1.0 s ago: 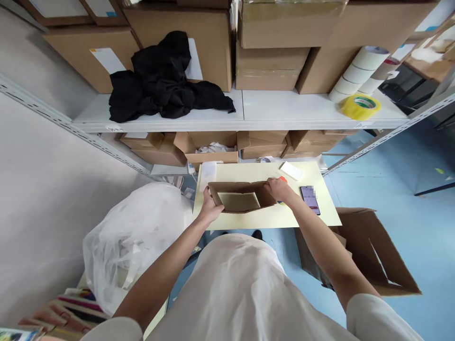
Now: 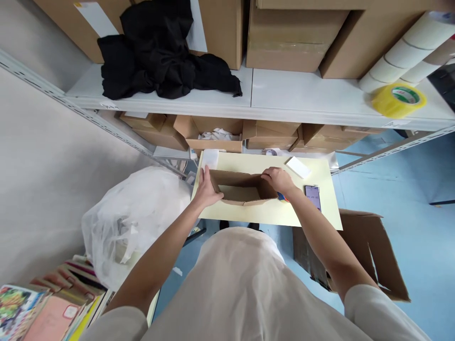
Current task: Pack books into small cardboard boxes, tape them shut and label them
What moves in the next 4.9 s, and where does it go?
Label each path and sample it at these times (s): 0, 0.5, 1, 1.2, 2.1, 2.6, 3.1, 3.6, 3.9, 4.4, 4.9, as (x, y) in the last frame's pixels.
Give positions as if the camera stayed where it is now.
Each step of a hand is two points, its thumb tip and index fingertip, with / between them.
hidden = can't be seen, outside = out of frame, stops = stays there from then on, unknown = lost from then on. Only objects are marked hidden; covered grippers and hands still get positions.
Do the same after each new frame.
small brown cardboard box: (240, 188) (239, 187) (236, 178) (236, 180) (238, 184) (244, 186) (235, 191) (239, 197) (238, 206) (242, 204) (241, 186)
left hand: (222, 194)/(210, 166) (219, 174)/(213, 176) (216, 177)/(212, 185) (213, 178)/(211, 186) (222, 171)/(221, 172) (229, 182)/(226, 181) (222, 190)/(223, 194) (216, 197)/(212, 196) (216, 194)/(212, 194) (216, 184)/(215, 175) (213, 182)/(213, 182)
right hand: (262, 175)/(263, 178) (255, 182)/(259, 175) (237, 197)/(234, 195) (237, 205)/(233, 208) (243, 216)/(242, 217) (240, 214)/(241, 202) (237, 184)/(233, 182) (242, 185)/(242, 185) (223, 194)/(223, 185) (224, 178)/(229, 177) (260, 189)/(254, 185)

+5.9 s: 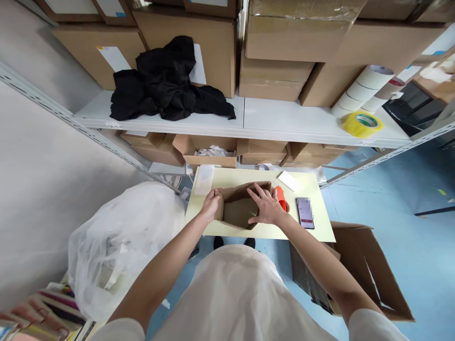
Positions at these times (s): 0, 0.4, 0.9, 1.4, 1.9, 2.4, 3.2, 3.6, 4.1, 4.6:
small brown cardboard box: (241, 205) (239, 205) (236, 209) (237, 210) (237, 207) (239, 199) stops
left hand: (220, 197)/(223, 190) (220, 212)/(219, 205) (217, 203)/(215, 197) (226, 225)/(226, 207) (224, 230)/(228, 209) (223, 216)/(224, 201) (217, 209)/(217, 202) (214, 202)/(207, 198) (216, 202)/(208, 180) (215, 203)/(218, 195)
right hand: (249, 223)/(248, 192) (247, 225)/(243, 189) (240, 234)/(229, 197) unknown

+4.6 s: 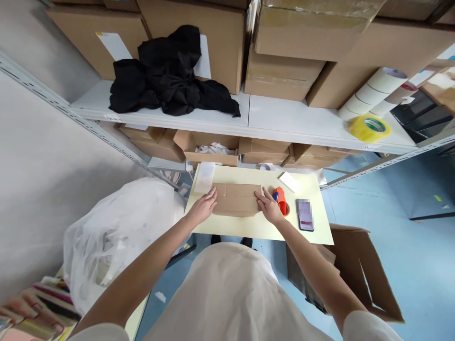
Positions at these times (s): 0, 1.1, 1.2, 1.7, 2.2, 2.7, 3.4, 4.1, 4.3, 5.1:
small brown cardboard box: (237, 200) (249, 199) (248, 199) (245, 203) (237, 208) stops
orange and blue tape dispenser: (281, 201) (280, 198) (281, 199) (284, 183) (252, 194) (253, 196) (257, 196) (251, 198) (246, 200) (244, 199)
left hand: (215, 202)/(218, 194) (241, 215)/(240, 197) (241, 215)/(240, 197) (241, 216)/(241, 198) (240, 217)/(240, 201) (235, 190)/(234, 194) (238, 192)/(238, 196) (219, 192)/(218, 196) (211, 196)/(209, 200) (220, 213)/(212, 194)
right hand: (259, 201)/(254, 194) (274, 208)/(277, 202) (277, 209)/(278, 203) (296, 186)/(291, 181) (259, 184)/(261, 191) (262, 187)/(263, 193) (266, 187)/(266, 194) (259, 190)/(258, 197) (255, 191)/(255, 198) (253, 191)/(253, 198)

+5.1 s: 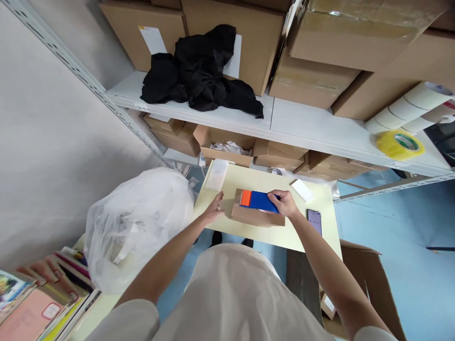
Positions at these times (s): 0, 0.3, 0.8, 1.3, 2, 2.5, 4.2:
small brown cardboard box: (258, 209) (261, 209) (260, 203) (269, 200) (290, 202) (281, 203) (261, 211)
orange and blue tape dispenser: (259, 201) (260, 201) (300, 209) (294, 207) (316, 215) hidden (296, 214)
left hand: (231, 211)/(225, 191) (239, 224)/(244, 186) (231, 217)/(240, 186) (270, 228)/(270, 194) (279, 225)/(284, 198) (278, 225)/(279, 215) (238, 203)/(235, 193)
right hand: (268, 194)/(267, 201) (268, 195)/(266, 201) (305, 201)/(305, 208) (301, 202)/(300, 208) (315, 211)/(323, 219) (281, 210)/(283, 209) (279, 201)/(279, 200)

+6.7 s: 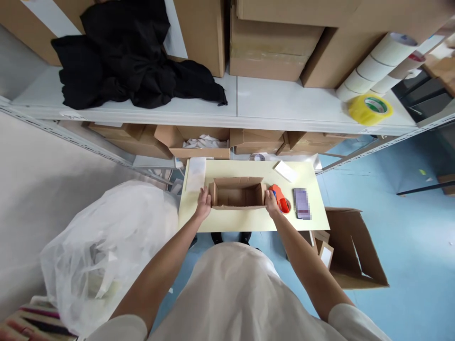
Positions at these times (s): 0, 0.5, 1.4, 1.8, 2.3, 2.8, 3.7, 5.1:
small brown cardboard box: (237, 193) (239, 194) (241, 193) (240, 195) (240, 196) (243, 197) stops
left hand: (212, 193)/(208, 186) (216, 214)/(220, 194) (225, 207)/(222, 198) (220, 206)/(223, 193) (227, 221)/(222, 192) (233, 213)/(221, 188) (233, 216)/(218, 191) (188, 182)/(188, 181)

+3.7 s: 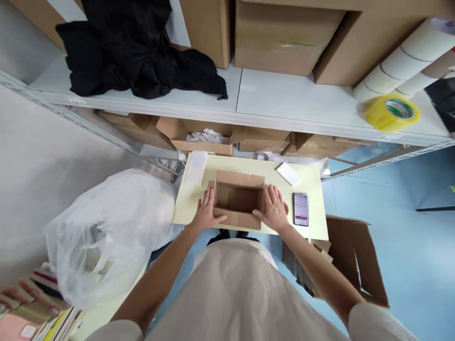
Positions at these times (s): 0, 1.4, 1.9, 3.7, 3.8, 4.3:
small brown cardboard box: (239, 199) (237, 199) (233, 197) (232, 190) stops
small white wrapped book: (196, 169) (192, 169) (223, 185) (229, 194) stops
left hand: (225, 215)/(212, 188) (187, 174)/(187, 174) (205, 182)/(206, 180) (210, 197)/(210, 187) (215, 202)/(215, 188) (212, 209)/(217, 197)
right hand: (256, 206)/(265, 186) (246, 218)/(264, 196) (245, 215)/(262, 194) (255, 200)/(261, 186) (248, 204)/(253, 188) (253, 217)/(248, 199)

